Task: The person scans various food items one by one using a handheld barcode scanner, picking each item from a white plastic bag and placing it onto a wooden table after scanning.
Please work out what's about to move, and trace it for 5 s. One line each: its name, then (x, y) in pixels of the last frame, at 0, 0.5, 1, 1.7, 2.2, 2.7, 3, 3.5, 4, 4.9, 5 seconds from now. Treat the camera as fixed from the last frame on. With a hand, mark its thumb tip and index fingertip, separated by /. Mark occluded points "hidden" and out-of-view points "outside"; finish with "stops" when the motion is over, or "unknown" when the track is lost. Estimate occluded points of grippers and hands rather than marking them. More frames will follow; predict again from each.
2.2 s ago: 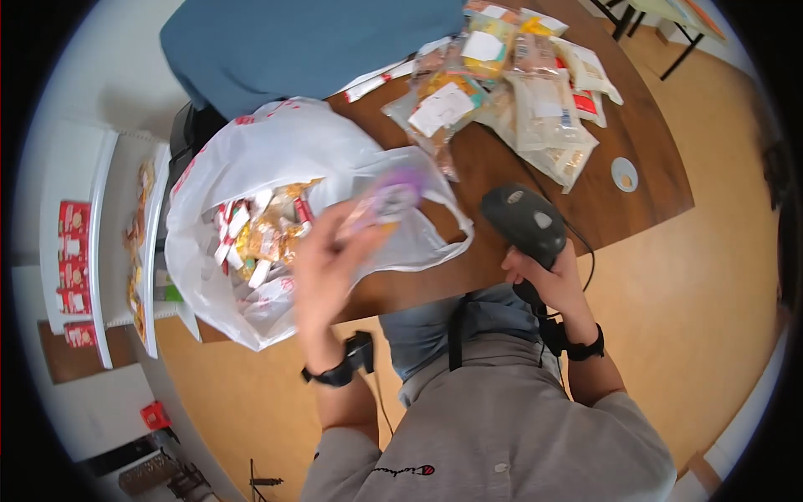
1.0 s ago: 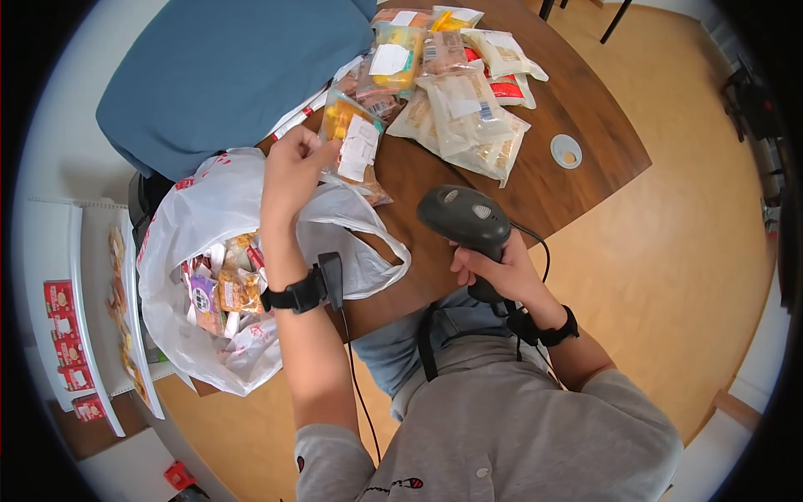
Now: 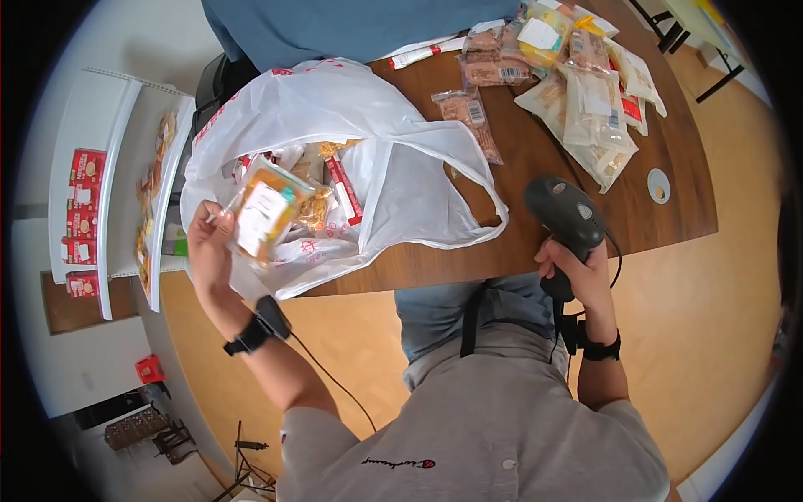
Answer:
orange and teal snack packet with white label: (263, 211) (278, 139) stops
clear packet of brown snack bars: (469, 123) (469, 123) (469, 123) (481, 114) (481, 118) (475, 150) (249, 173) hidden hidden hidden hidden
yellow and teal cake packet with white label: (542, 35) (542, 35) (542, 35) (542, 35) (542, 35) (542, 35) (542, 35) (542, 35) (535, 39) (498, 120) (498, 121)
left hand: (229, 212)/(222, 217) (223, 103)/(210, 107) (285, 150)/(285, 122) (504, 146)/(459, 103) (467, 151)/(460, 105) (457, 192)/(447, 140) (245, 196)/(228, 176) (465, 49)/(452, 28) (535, 58)/(508, 39) (502, 160)/(474, 103) (494, 156)/(481, 100)
right hand: (550, 246)/(545, 241) (554, 240)/(550, 231) (554, 239)/(551, 230) (556, 237)/(553, 223) (550, 256)/(552, 237) (543, 248)/(539, 244) (552, 236)/(550, 230) (551, 237)/(550, 229) (550, 242)/(550, 229) (544, 243)/(546, 236) (551, 242)/(550, 237)

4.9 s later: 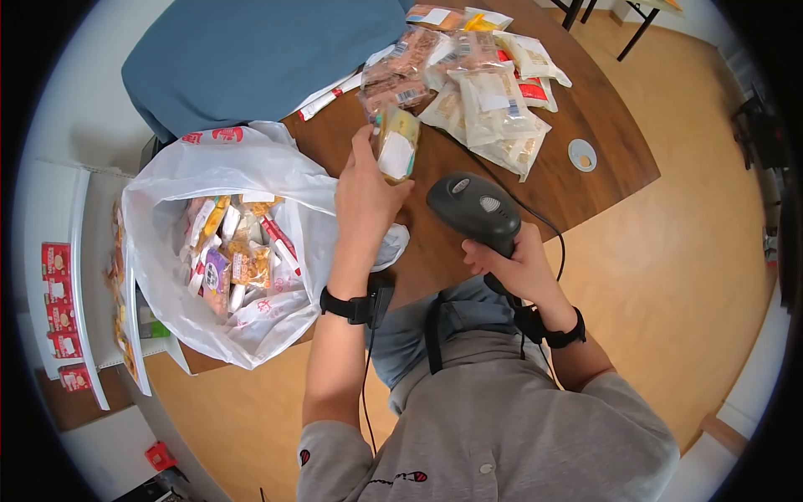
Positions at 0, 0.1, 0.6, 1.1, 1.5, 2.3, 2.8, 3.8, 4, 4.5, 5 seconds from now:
yellow and teal cake packet with white label: (397, 146) (397, 147) (397, 175) (195, 238) stops
clear and purple snack packet with white label: (472, 50) (472, 50) (472, 50) (472, 50) (472, 50) (454, 46) (397, 81) (202, 261) (213, 227) (277, 256) (277, 256)
white translucent pastry packet: (493, 104) (493, 104) (493, 104) (493, 104) (493, 104) (493, 104) (493, 104) (493, 104) (493, 104) (493, 104) (484, 120)
left hand: (413, 181)/(373, 136) (404, 179)/(378, 131) (384, 213)/(373, 167) (194, 256)/(176, 247) (412, 70)/(398, 51) (459, 65)/(429, 45) (375, 83)/(365, 79) (182, 274)/(177, 274) (189, 241)/(161, 240) (486, 103)/(462, 67) (482, 131)/(465, 92)

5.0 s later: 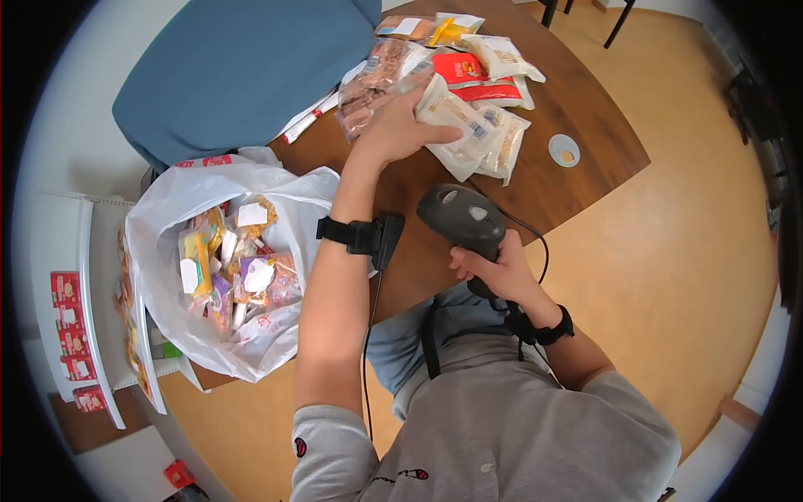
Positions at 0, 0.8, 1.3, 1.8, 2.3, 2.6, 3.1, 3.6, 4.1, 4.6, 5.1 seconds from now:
black handheld barcode scanner: (465, 223) (442, 231) (451, 226) (457, 225) (440, 240) (454, 226) (453, 226) (463, 222) (467, 216) (464, 219) (462, 221)
white translucent pastry packet: (457, 127) (372, 190) (213, 263) (228, 252) stops
white pastry packet with white label: (503, 58) (503, 58) (503, 58) (503, 58) (477, 57) (409, 94) (393, 176) (234, 278) hidden hidden hidden
left hand: (454, 138)/(435, 101) (368, 214)/(334, 181) (205, 286)/(180, 288) (406, 98)/(397, 68) (487, 85)/(481, 45) (411, 115)/(380, 66) (383, 212)/(364, 174) (246, 295)/(214, 276) (203, 219)/(185, 210) (307, 113)/(299, 112) (313, 134)/(301, 135)
right hand: (454, 254)/(454, 252) (431, 265)/(435, 262) (443, 254)/(442, 249) (447, 258)/(448, 251) (442, 272)/(444, 247) (449, 262)/(448, 251) (443, 262)/(444, 253) (452, 251)/(449, 245) (458, 245)/(454, 236) (455, 248)/(451, 241) (455, 251)/(453, 249)

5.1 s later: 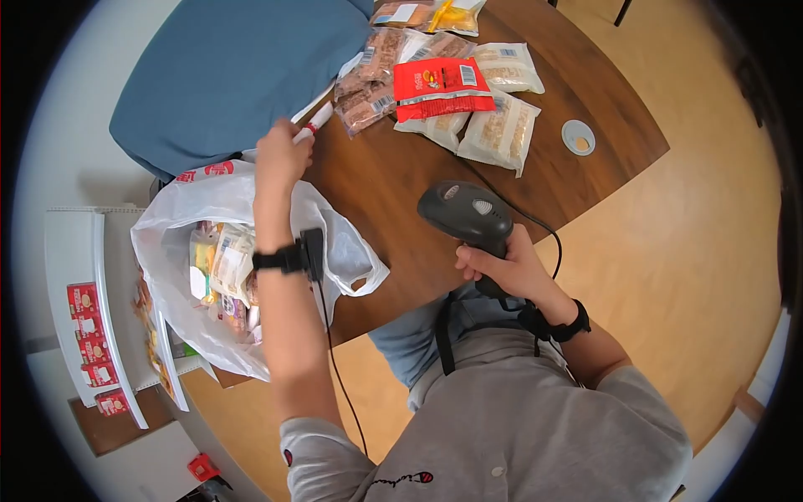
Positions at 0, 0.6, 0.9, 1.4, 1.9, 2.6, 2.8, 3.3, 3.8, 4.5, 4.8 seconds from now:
black handheld barcode scanner: (468, 220) (468, 227) (464, 226) (466, 220) (533, 204) (459, 234) (458, 240) (470, 223) (502, 220) (492, 221) (476, 232)
white and red stick sachet: (312, 124) (392, 206) (314, 237) hidden hidden hidden hidden hidden hidden hidden hidden
red snack packet: (442, 88) (442, 88) (442, 88) (442, 88) (446, 85) (378, 189) (374, 194) (185, 273) stops
white translucent pastry packet: (499, 132) (499, 132) (499, 132) (499, 132) (499, 132) (499, 132) (499, 132) (499, 132) (499, 132) (416, 198) (328, 281)
left hand: (312, 134)/(300, 135) (378, 228)/(372, 219) (300, 263)/(296, 254) (186, 216)/(177, 207) (423, 85)/(393, 58) (347, 163)/(345, 168) (343, 175)/(342, 174) (148, 278)/(137, 277) (474, 131)/(449, 126) (385, 215)/(387, 205) (294, 298)/(293, 296)
right hand: (461, 252)/(460, 249) (458, 258)/(458, 257) (454, 258)/(453, 256) (459, 255)/(462, 240) (524, 247)/(518, 230) (468, 277)/(464, 237) (467, 282)/(463, 242) (474, 261)/(473, 235) (499, 258)/(498, 234) (490, 263)/(489, 243) (473, 270)/(477, 262)

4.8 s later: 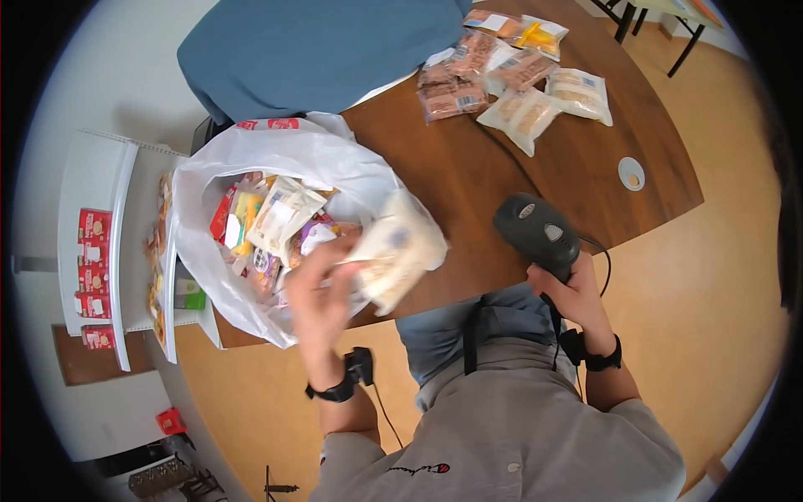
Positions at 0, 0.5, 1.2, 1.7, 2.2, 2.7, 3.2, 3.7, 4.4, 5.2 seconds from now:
black handheld barcode scanner: (540, 236) (539, 228) (538, 228) (545, 221) (543, 227) (539, 224) (539, 226) (543, 227) (524, 231) (562, 205)
clear packet of brown snack bars: (453, 102) (453, 102) (454, 99) (458, 121) (467, 188) (227, 208) hidden hidden hidden hidden
clear packet of brown snack bars: (472, 54) (472, 54) (472, 54) (472, 54) (472, 54) (472, 54) (472, 54) (483, 56) (476, 160) (282, 213)
left hand: (355, 262)/(353, 260) (232, 168)/(214, 164) (439, 96)/(423, 81) (464, 145)/(436, 130) (457, 217)/(436, 206) (209, 219)/(198, 221) (471, 57)/(448, 55) (489, 71)/(455, 60) (478, 177)/(471, 142) (255, 187)/(235, 183)
right hand: (531, 271)/(535, 264) (529, 262)/(531, 250) (528, 263)/(530, 248) (534, 257)/(535, 243) (531, 259)/(528, 255) (529, 258)/(531, 250) (530, 261)/(533, 250) (531, 259)/(527, 256) (520, 266)/(520, 266) (555, 229)/(542, 219)

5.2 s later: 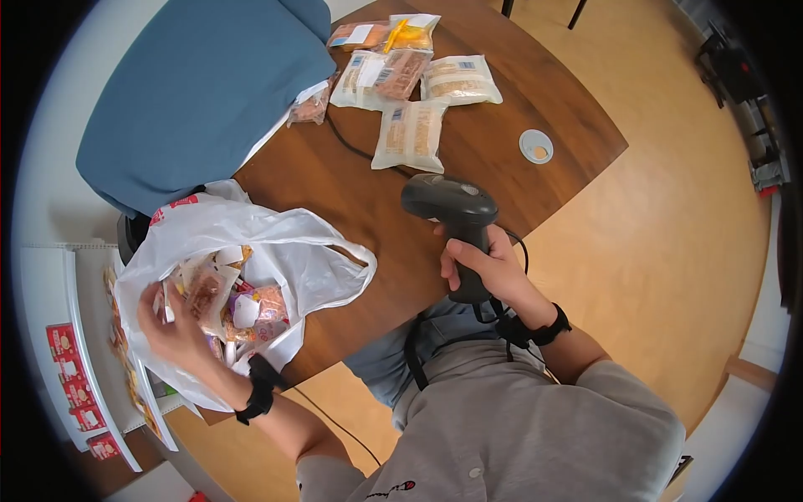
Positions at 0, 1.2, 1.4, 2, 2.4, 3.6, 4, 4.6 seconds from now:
black handheld barcode scanner: (454, 213) (434, 231) (419, 243) (441, 226) (450, 223) (441, 228) stops
clear packet of brown snack bars: (205, 295) (235, 265) stops
clear brown snack packet with white label: (310, 103) (349, 182) (367, 195) (177, 301) stops
white translucent pastry packet: (410, 136) (410, 136) (410, 136) (410, 136) (410, 136) (367, 200) (290, 249) (151, 296)
left hand: (171, 283)/(155, 284) (340, 209)/(327, 183) (362, 230)/(350, 201) (184, 321)/(161, 316) (345, 168)/(326, 156) (364, 235)/(355, 195) (291, 286)/(254, 259) (138, 286)/(125, 284)
right hand: (451, 242)/(438, 233) (434, 270)/(429, 262) (421, 287)/(421, 264) (439, 262)/(433, 246) (444, 259)/(437, 244) (434, 269)/(434, 256) (441, 261)/(433, 247) (441, 265)/(436, 248)

